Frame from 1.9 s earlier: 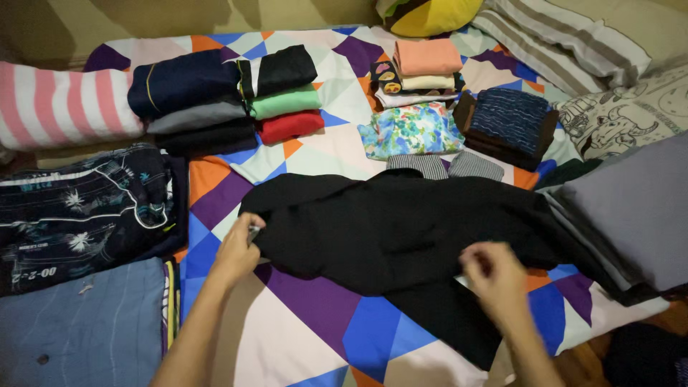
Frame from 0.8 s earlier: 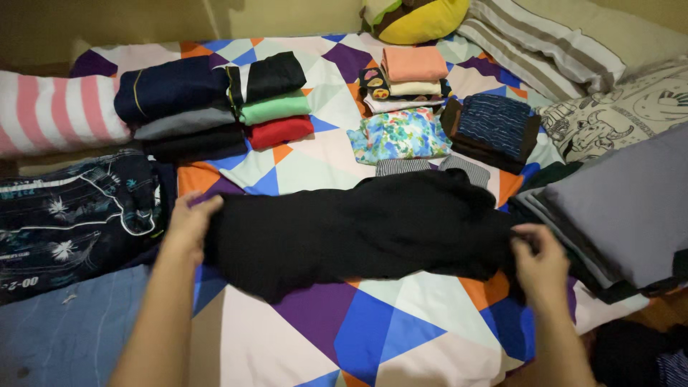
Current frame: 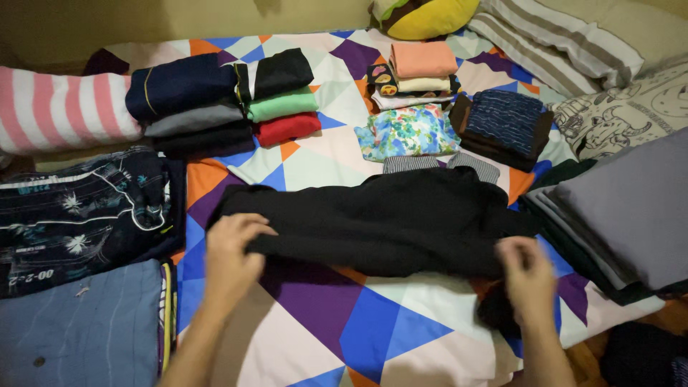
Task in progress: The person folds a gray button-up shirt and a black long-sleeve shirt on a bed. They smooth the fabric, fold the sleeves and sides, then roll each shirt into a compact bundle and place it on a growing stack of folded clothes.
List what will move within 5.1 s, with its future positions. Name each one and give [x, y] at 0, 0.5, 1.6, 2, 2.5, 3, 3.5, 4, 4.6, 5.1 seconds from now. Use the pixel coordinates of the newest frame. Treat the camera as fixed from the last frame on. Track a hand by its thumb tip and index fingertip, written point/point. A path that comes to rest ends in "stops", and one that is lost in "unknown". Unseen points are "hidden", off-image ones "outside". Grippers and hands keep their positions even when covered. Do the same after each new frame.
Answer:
black long-sleeve shirt: [376, 228] [369, 241] [386, 242] [390, 238] [391, 234] [403, 241] [413, 247] [394, 234] [389, 244] [384, 244]
left hand: [252, 255]/[266, 236] [235, 278]/[237, 221] [253, 250]/[256, 203] [316, 293]/[330, 266] [354, 263]/[361, 251] [401, 225]/[405, 222] [443, 221]/[439, 202] [378, 293]/[376, 252] [330, 276]/[328, 269] [370, 342]/[366, 317]
right hand: [505, 248]/[505, 246] [424, 273]/[437, 224] [432, 292]/[431, 250] [474, 258]/[467, 245] [422, 312]/[421, 307] [388, 313]/[385, 279] [490, 260]/[492, 256] [534, 257]/[552, 232] [535, 249]/[546, 244] [514, 260]/[540, 258]

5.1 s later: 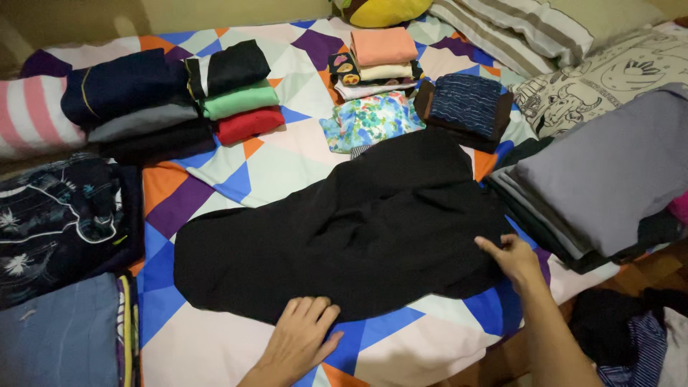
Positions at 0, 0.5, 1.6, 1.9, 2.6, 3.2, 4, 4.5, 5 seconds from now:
black long-sleeve shirt: [353, 236] [353, 237] [350, 238] [350, 237] [340, 230] [339, 232] [351, 258] [354, 239] [357, 229]
left hand: [341, 334]/[335, 310] [319, 312]/[326, 299] [317, 312]/[323, 292] [320, 314]/[324, 290] [362, 272]/[341, 231] [371, 287]/[370, 250] [361, 226]/[360, 192] [357, 212]/[356, 184] [337, 277]/[326, 249]
right hand: [479, 242]/[503, 238] [479, 241]/[507, 234] [492, 242]/[500, 241] [494, 239]/[500, 244] [358, 251]/[370, 224] [375, 240]/[369, 225] [375, 211]/[378, 192] [352, 273]/[376, 219] [565, 181]/[554, 163]

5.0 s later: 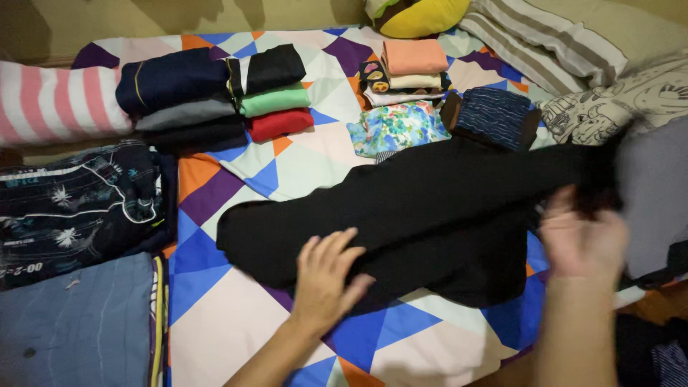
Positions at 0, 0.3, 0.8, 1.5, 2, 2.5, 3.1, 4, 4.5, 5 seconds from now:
black long-sleeve shirt: [387, 228] [390, 235] [396, 237] [406, 232] [363, 255] [365, 248] [355, 245] [352, 240] [351, 242] [355, 246]
left hand: [365, 274]/[358, 245] [332, 285]/[332, 250] [336, 318]/[337, 284] [313, 273]/[310, 240] [229, 234]/[231, 223] [248, 221]/[234, 222] [231, 205]/[220, 205] [231, 218]/[219, 221] [230, 220]/[220, 223] [229, 221]/[217, 227]
right hand: [605, 195]/[594, 176] [606, 221]/[586, 199] [589, 242]/[566, 225] [589, 225]/[565, 204] [491, 179]/[470, 178] [375, 119]/[363, 114] [432, 199]/[430, 193] [511, 249]/[507, 244] [538, 245]/[534, 233] [475, 203]/[495, 187]

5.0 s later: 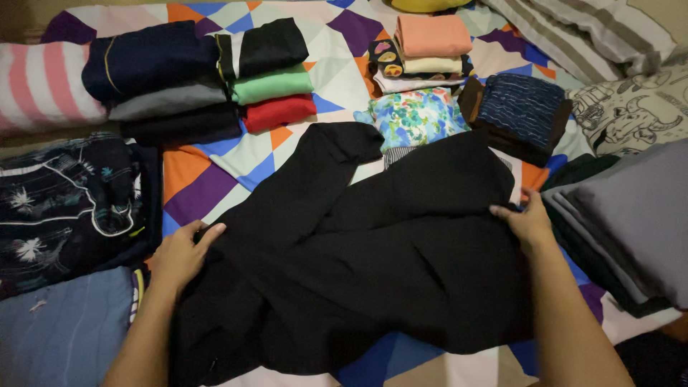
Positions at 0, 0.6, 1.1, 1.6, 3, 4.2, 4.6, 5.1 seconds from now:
black long-sleeve shirt: [360, 258] [379, 253] [368, 260] [367, 260] [349, 256] [371, 224] [370, 235] [374, 234]
left hand: [220, 229]/[206, 234] [200, 215]/[200, 203] [210, 213]/[191, 202] [212, 217]/[194, 205] [207, 214]/[186, 201] [185, 265]/[197, 260] [277, 290]/[266, 271] [331, 300]/[335, 298]
right hand: [494, 212]/[517, 194] [611, 178]/[607, 178] [501, 262]/[503, 250] [512, 236]/[510, 227] [483, 189]/[484, 181] [598, 293]/[584, 274] [488, 294]/[481, 276] [463, 276]/[471, 254]

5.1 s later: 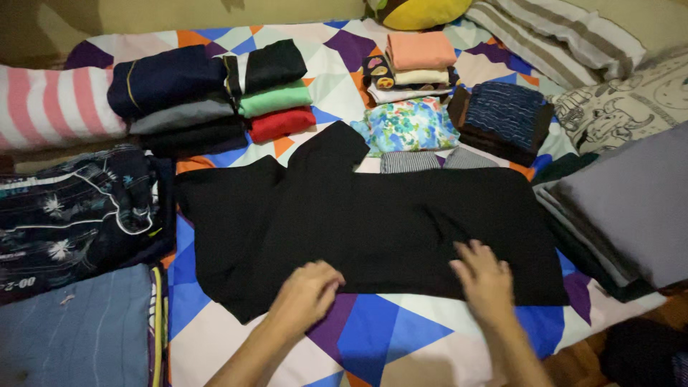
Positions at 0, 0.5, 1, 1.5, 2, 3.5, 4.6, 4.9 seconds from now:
left hand: [333, 288]/[337, 286] [301, 204]/[277, 190] [327, 224]/[324, 217] [303, 260]/[305, 255] [263, 228]/[275, 236] [180, 199]/[184, 190] [329, 228]/[316, 198] [309, 231]/[304, 229]
right hand: [455, 264]/[461, 245] [389, 256]/[407, 223] [399, 235]/[390, 232] [370, 270]/[371, 251] [538, 234]/[554, 227] [499, 237]/[519, 223] [484, 212]/[492, 208] [448, 232]/[475, 211]

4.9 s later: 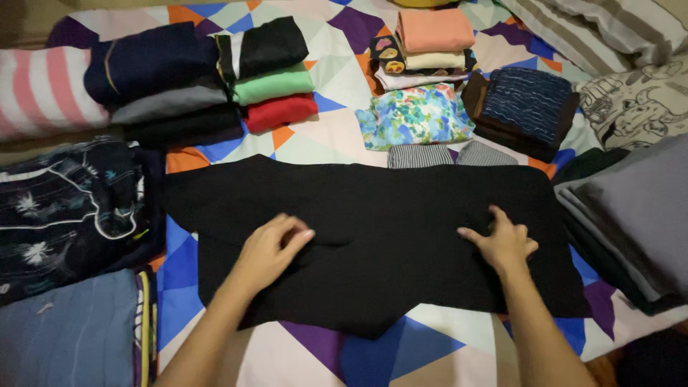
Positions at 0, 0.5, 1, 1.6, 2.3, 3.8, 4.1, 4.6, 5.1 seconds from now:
left hand: [308, 237]/[302, 234] [330, 256]/[329, 249] [336, 249]/[323, 227] [323, 268]/[316, 251] [320, 281]/[324, 253] [347, 258]/[330, 209] [346, 257]/[328, 208] [346, 257]/[328, 210] [298, 230]/[299, 228]
right hand: [461, 234]/[492, 211] [472, 296]/[463, 284] [474, 242]/[473, 244] [514, 231]/[523, 242] [542, 210]/[561, 198] [506, 205]/[515, 191] [479, 215]/[501, 194] [440, 232]/[445, 204] [462, 251]/[482, 241]

